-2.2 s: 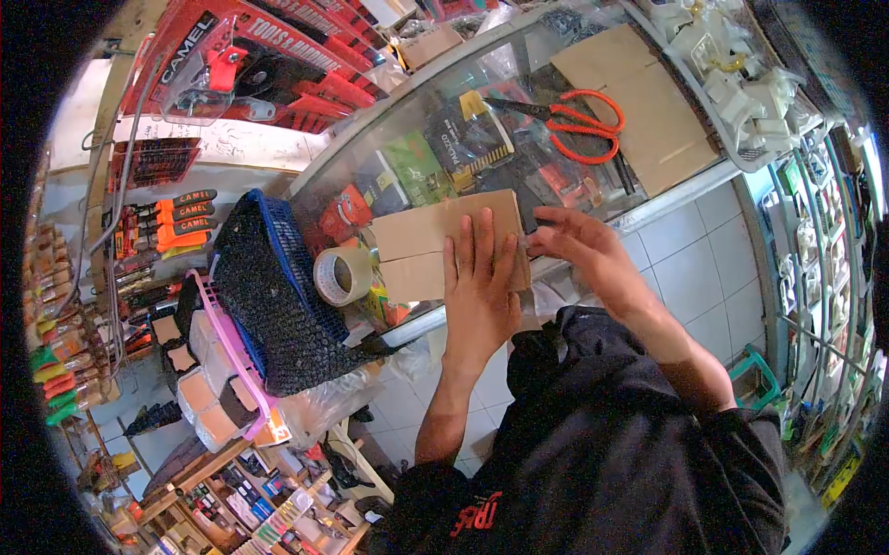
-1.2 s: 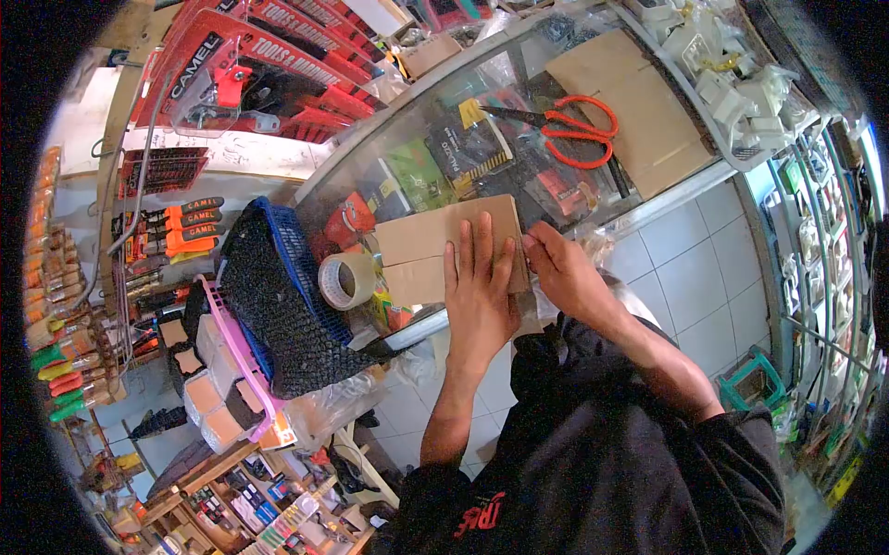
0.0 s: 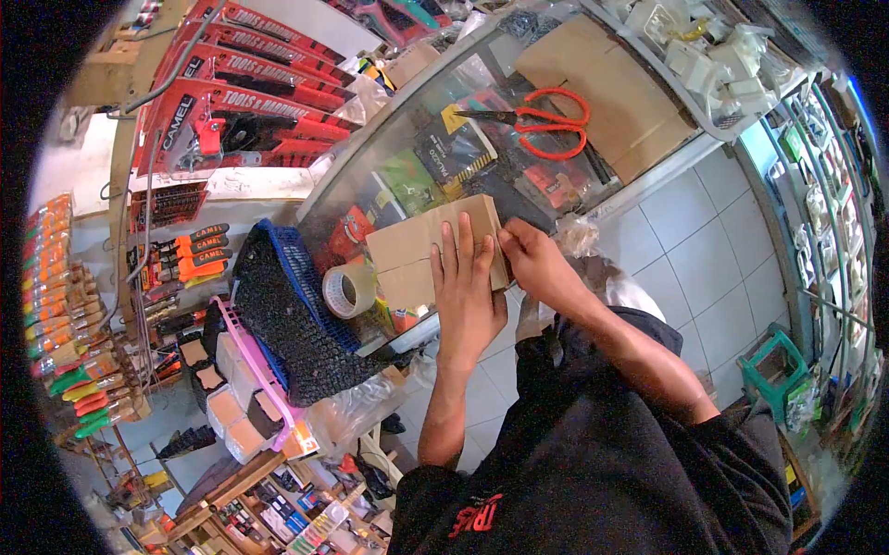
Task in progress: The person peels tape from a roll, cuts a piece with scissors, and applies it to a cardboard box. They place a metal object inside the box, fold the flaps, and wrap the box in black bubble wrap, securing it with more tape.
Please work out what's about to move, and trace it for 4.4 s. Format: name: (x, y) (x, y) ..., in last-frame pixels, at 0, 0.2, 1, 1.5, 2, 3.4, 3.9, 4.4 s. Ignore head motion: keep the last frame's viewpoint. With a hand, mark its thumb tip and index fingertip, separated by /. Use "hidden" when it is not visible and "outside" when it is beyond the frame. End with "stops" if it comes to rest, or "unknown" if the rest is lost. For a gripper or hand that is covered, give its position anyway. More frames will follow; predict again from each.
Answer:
small cardboard box: (436, 251) (435, 250) (441, 250) (442, 249) (440, 248) (426, 248) (424, 252) (411, 263)
left hand: (488, 289)/(490, 236) (488, 289)/(484, 236) (504, 289)/(484, 227) (505, 286)/(491, 231) (507, 285)/(484, 232) (504, 280)/(463, 232) (508, 279)/(462, 226) (460, 261)/(383, 230)
right hand: (502, 235)/(502, 242) (503, 238)/(506, 254) (543, 293)/(545, 295) (504, 284)/(505, 236) (503, 278)/(508, 229) (490, 232)/(503, 237) (489, 235)/(495, 234) (484, 190)/(486, 185)

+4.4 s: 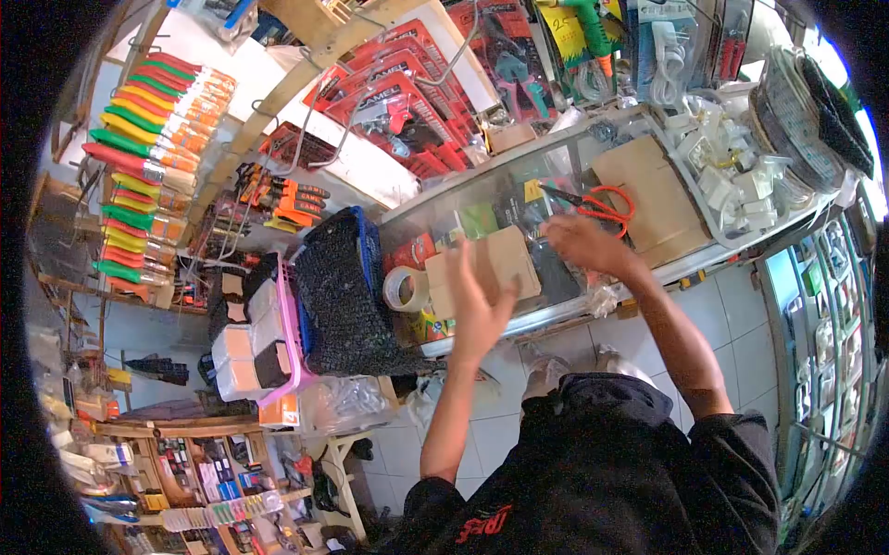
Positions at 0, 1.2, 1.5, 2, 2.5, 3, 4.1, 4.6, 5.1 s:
small cardboard box: (482, 272) (489, 266) (520, 238) (527, 243) stops
roll of clear packing tape: (406, 289) (406, 289) (406, 289) (404, 287) (569, 316) (647, 348) (581, 441) (583, 472) (595, 463)
left hand: (515, 284)/(473, 241) (492, 316)/(451, 292) (548, 321)/(503, 284) (423, 299)/(410, 285) (570, 335)/(557, 323) (633, 329)/(640, 313) (610, 407)/(605, 408) (620, 448)/(613, 446) (630, 433)/(625, 433)
right hand: (548, 240)/(549, 239) (527, 288)/(544, 236) (532, 229)/(540, 198) (553, 274)/(550, 239) (572, 364)/(576, 331) (630, 399)/(643, 379) (541, 469)/(558, 467) (547, 488)/(570, 481) (564, 481)/(585, 477)

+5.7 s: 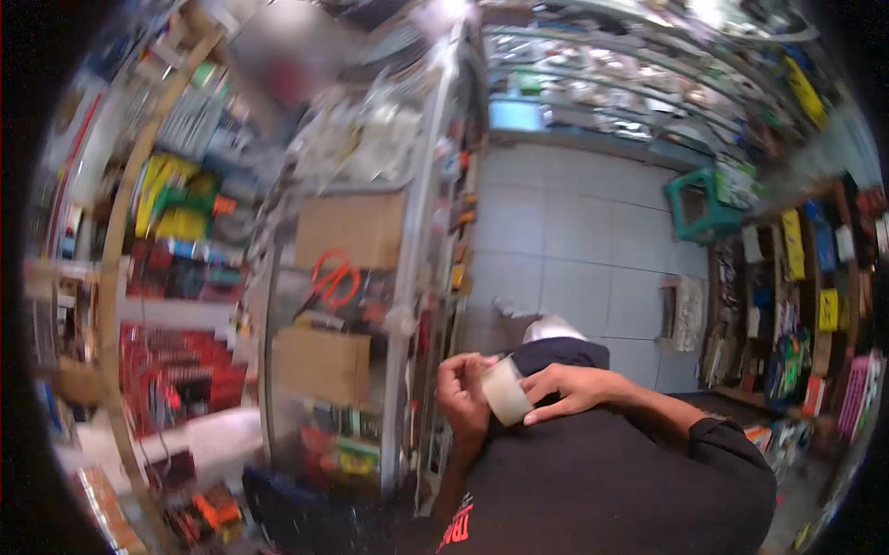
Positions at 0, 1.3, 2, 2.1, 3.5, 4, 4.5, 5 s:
roll of clear packing tape: (506, 391) (445, 472) (432, 489) (431, 490) (455, 503) (459, 500) (469, 497) (463, 504)
orange-handled scissors: (329, 286) (327, 286) (336, 257) (333, 260) (515, 447) (526, 445) (532, 451) (526, 459)
left hand: (474, 360)/(473, 358) (413, 455)/(414, 451) (403, 470)/(402, 468) (403, 472)/(403, 468) (438, 486)/(439, 482) (442, 482)/(443, 476) (451, 480)/(450, 474) (450, 490)/(446, 488)
right hand: (531, 425)/(519, 417) (337, 307)/(323, 295) (329, 283)/(303, 268) (334, 290)/(309, 268) (497, 506)/(475, 451) (509, 483)/(501, 451) (514, 515)/(510, 448) (522, 530)/(502, 452)

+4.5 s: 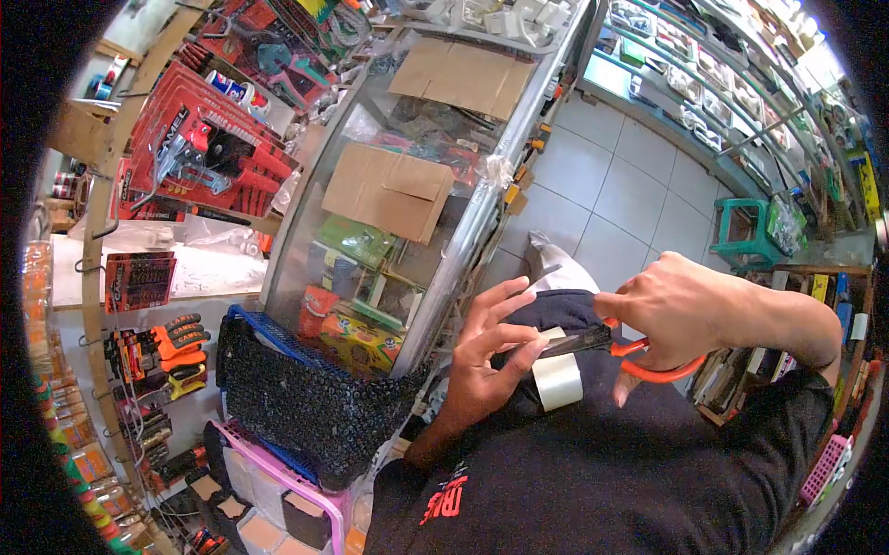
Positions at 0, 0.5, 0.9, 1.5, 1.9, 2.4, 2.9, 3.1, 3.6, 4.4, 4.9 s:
roll of clear packing tape: (557, 375) (555, 382) (549, 381) (542, 374) (535, 364) (538, 326) (419, 384) (424, 401) (458, 363) (538, 300) hidden
orange-handled scissors: (625, 340) (622, 345) (609, 346) (599, 341) (600, 312) (517, 90) (450, 83) stops
cut piece of clear tape: hidden hidden hidden hidden hidden hidden (344, 377) (347, 395) (377, 343) (630, 265) hidden
left hand: (540, 346)/(541, 337) (537, 358)/(537, 352) (530, 365)/(529, 358) (506, 359)/(509, 337) (483, 356)/(463, 286) (552, 357)/(501, 271) (447, 420)/(303, 422) (452, 440)/(310, 439) (485, 401)/(372, 342) (560, 334)/(571, 256) (504, 235)/(475, 194)
right hand: (620, 401)/(626, 314) (628, 422)/(624, 312) (616, 432)/(612, 317) (603, 395)/(599, 306) (613, 382)/(598, 277) (499, 99)/(513, 81) (422, 86)/(424, 69) (370, 131)/(361, 111) (380, 356)/(350, 311) (623, 271)/(632, 257) (648, 229)/(644, 219)

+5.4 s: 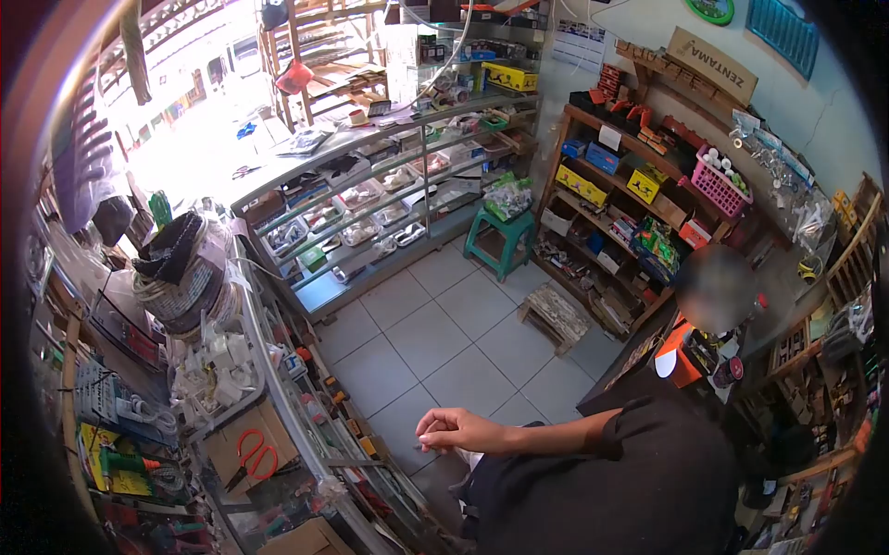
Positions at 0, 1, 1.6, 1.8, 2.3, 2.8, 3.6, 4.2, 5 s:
cut piece of clear tape: hidden hidden (390, 458) (409, 477) (415, 491) (347, 470) (361, 468) (377, 478) (387, 490)
left hand: (359, 534)/(327, 532) (388, 379)/(385, 379) (405, 467)/(411, 467) (428, 485)/(431, 482) (431, 491)/(428, 488) (375, 475)/(359, 472) (382, 469)/(363, 470) (392, 477)/(386, 485) (397, 496)/(398, 499)
right hand: (423, 439)/(418, 438) (389, 351)/(379, 359) (365, 447)/(366, 459) (388, 476)/(389, 488) (396, 490)/(396, 501) (330, 463)/(327, 472) (357, 458)/(338, 465) (373, 467)/(358, 468) (391, 473)/(374, 484)

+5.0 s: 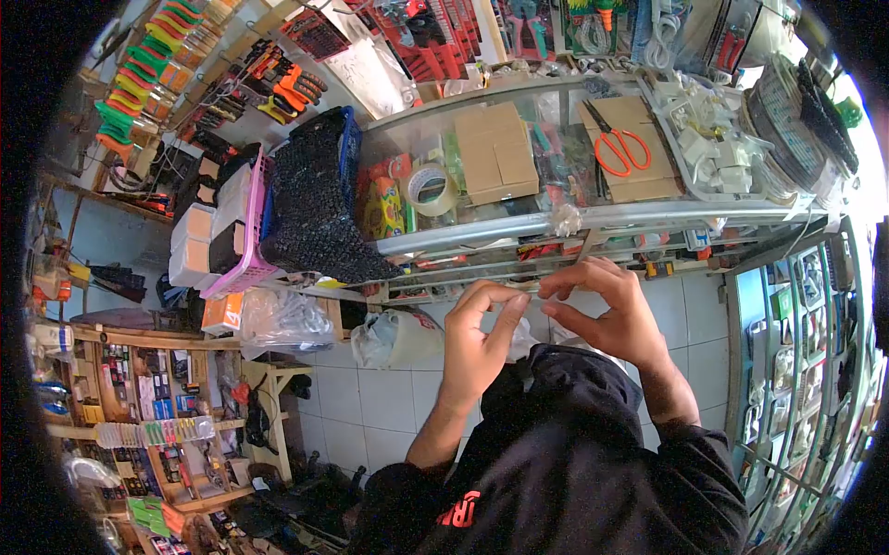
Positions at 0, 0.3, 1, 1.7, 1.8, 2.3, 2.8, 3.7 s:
cut piece of clear tape: (533, 294) (524, 274) (529, 202) (526, 191) (532, 192) (543, 216) (518, 195) (505, 187)
left hand: (520, 299)/(518, 297) (508, 275)/(507, 269) (513, 221)/(501, 177) (512, 211)/(499, 180) (511, 206)/(500, 181) (512, 191)/(501, 177) (507, 194)/(502, 174) (502, 192)/(497, 170)
right hand: (550, 312)/(548, 285) (540, 288)/(544, 264) (550, 205)/(544, 194) (554, 196)/(543, 190) (561, 198)/(550, 191) (559, 227)/(550, 218) (543, 195)/(532, 192) (543, 186)/(529, 184)

